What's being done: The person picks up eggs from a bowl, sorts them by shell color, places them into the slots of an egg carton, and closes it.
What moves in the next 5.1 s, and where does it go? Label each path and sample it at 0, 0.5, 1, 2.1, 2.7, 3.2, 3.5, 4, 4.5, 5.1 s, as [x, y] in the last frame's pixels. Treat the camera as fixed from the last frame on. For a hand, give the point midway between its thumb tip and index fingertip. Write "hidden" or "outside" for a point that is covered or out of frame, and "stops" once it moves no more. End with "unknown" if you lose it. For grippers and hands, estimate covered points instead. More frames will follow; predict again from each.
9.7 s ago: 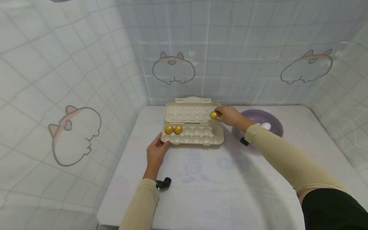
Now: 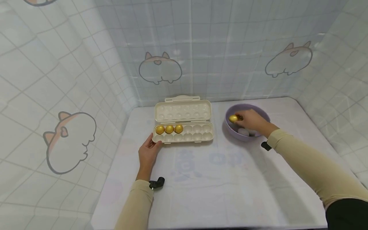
golden egg: [234, 118] [232, 114] [225, 112] [210, 113] [203, 114] [197, 116] [194, 118] [191, 122] [190, 126] [187, 128]
right hand: [232, 122] [230, 116] [221, 114] [206, 116] [199, 117] [193, 118] [190, 120] [188, 124] [186, 129] [184, 130]

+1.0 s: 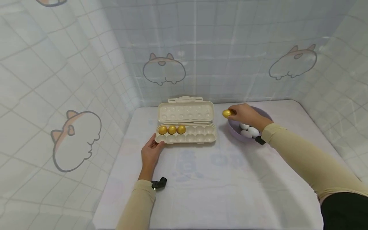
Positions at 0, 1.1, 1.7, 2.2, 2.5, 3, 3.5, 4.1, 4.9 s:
golden egg: [228, 113] [213, 115] [205, 115] [200, 117] [197, 119] [194, 122] [193, 127] [190, 129] [190, 129]
right hand: [224, 115] [209, 117] [202, 118] [196, 119] [193, 121] [190, 125] [189, 129] [187, 131] [186, 129]

